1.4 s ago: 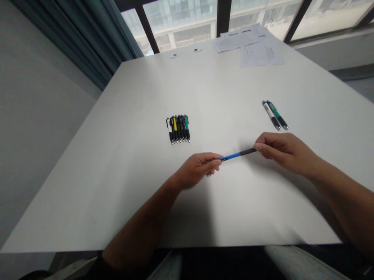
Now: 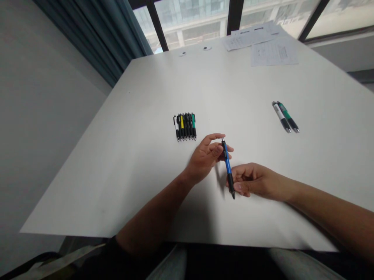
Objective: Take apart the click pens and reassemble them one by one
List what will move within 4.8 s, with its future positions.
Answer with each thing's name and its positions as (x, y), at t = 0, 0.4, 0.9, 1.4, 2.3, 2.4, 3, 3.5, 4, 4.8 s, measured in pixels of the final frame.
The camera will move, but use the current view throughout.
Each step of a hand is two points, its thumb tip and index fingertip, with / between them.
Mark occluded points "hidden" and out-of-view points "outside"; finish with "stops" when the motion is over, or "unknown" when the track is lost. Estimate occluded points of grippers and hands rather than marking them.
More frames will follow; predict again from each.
blue click pen: (228, 168) (229, 167) (223, 154) (264, 119) (275, 112) stops
green click pen: (194, 125) (194, 125) (194, 125) (194, 125) (194, 125) (194, 125) (198, 127) (226, 140) (231, 144) (232, 143)
left hand: (225, 149)/(224, 137) (229, 158)/(226, 140) (222, 145)/(210, 133) (217, 146)/(207, 133) (198, 140)/(193, 132) (198, 140)/(191, 131) (199, 142)/(198, 134) (208, 146)/(209, 144) (211, 146)/(209, 141) (210, 140)/(208, 148)
right hand: (233, 189)/(233, 190) (233, 187)/(234, 188) (233, 177)/(241, 184) (272, 132)/(272, 140) (278, 127)/(281, 140) (275, 129)/(280, 141) (258, 137)/(270, 147) (253, 142)/(251, 136) (251, 144)/(251, 144) (254, 139)/(253, 147)

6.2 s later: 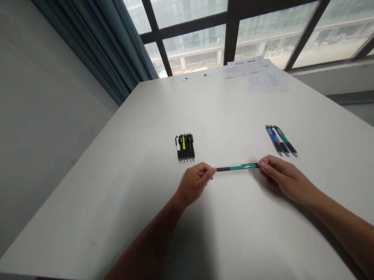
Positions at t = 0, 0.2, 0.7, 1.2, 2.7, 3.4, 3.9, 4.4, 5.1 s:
green click pen: (237, 168) (237, 167) (235, 167) (235, 168) (237, 171) (240, 174) (226, 193) (220, 207) (221, 211)
silver pen tip cone: hidden hidden hidden hidden hidden hidden (253, 209) (245, 197) (246, 192)
left hand: (216, 168)/(212, 177) (217, 170)/(213, 174) (217, 172)/(213, 171) (217, 172)/(213, 171) (213, 167)/(213, 182) (225, 183)/(224, 182) (248, 212)/(242, 203) (242, 202)/(232, 208) (242, 201)/(231, 205)
right hand: (259, 164)/(263, 175) (259, 165)/(260, 170) (258, 166)/(258, 169) (258, 166)/(258, 169) (259, 164)/(264, 182) (259, 166)/(258, 170) (249, 195)/(249, 201) (245, 195)/(252, 209) (247, 196)/(245, 206)

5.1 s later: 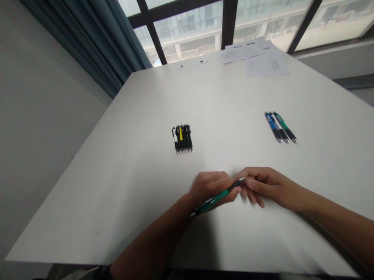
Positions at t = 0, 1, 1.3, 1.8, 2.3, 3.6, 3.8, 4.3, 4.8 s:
green click pen: (217, 198) (221, 197) (220, 196) (218, 189) (215, 189) (203, 178) (204, 179) (209, 180) (194, 172)
silver pen tip cone: (243, 180) (246, 182) (244, 181) (244, 182) (243, 183) (247, 166) (246, 164) stops
small metal pen spring: hidden hidden hidden hidden hidden (233, 178) (234, 178) (242, 180) (250, 171)
left hand: (239, 189)/(228, 193) (242, 192)/(235, 190) (239, 190)/(238, 186) (242, 191)/(244, 182) (242, 190)/(240, 185) (233, 183)/(220, 179) (234, 184)/(222, 179) (237, 186)/(228, 180) (222, 174)/(211, 171)
right hand: (243, 184)/(241, 193) (244, 186)/(241, 183) (244, 184)/(241, 184) (243, 184)/(243, 184) (244, 182)/(243, 186) (251, 172)/(247, 172) (249, 168)/(243, 164) (245, 182)/(243, 182) (253, 176)/(257, 179)

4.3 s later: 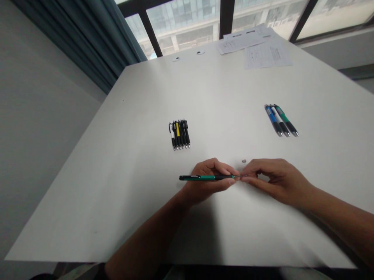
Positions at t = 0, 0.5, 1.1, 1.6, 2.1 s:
green click pen: (206, 178) (191, 170) stops
small metal pen spring: (241, 177) (249, 168) (246, 164) (244, 164) (243, 163)
left hand: (236, 185)/(226, 178) (220, 172)/(209, 169) stops
right hand: (244, 180)/(242, 180) (253, 173)/(256, 176) (249, 167)/(252, 166) (249, 166)/(250, 167) (247, 164)/(249, 165)

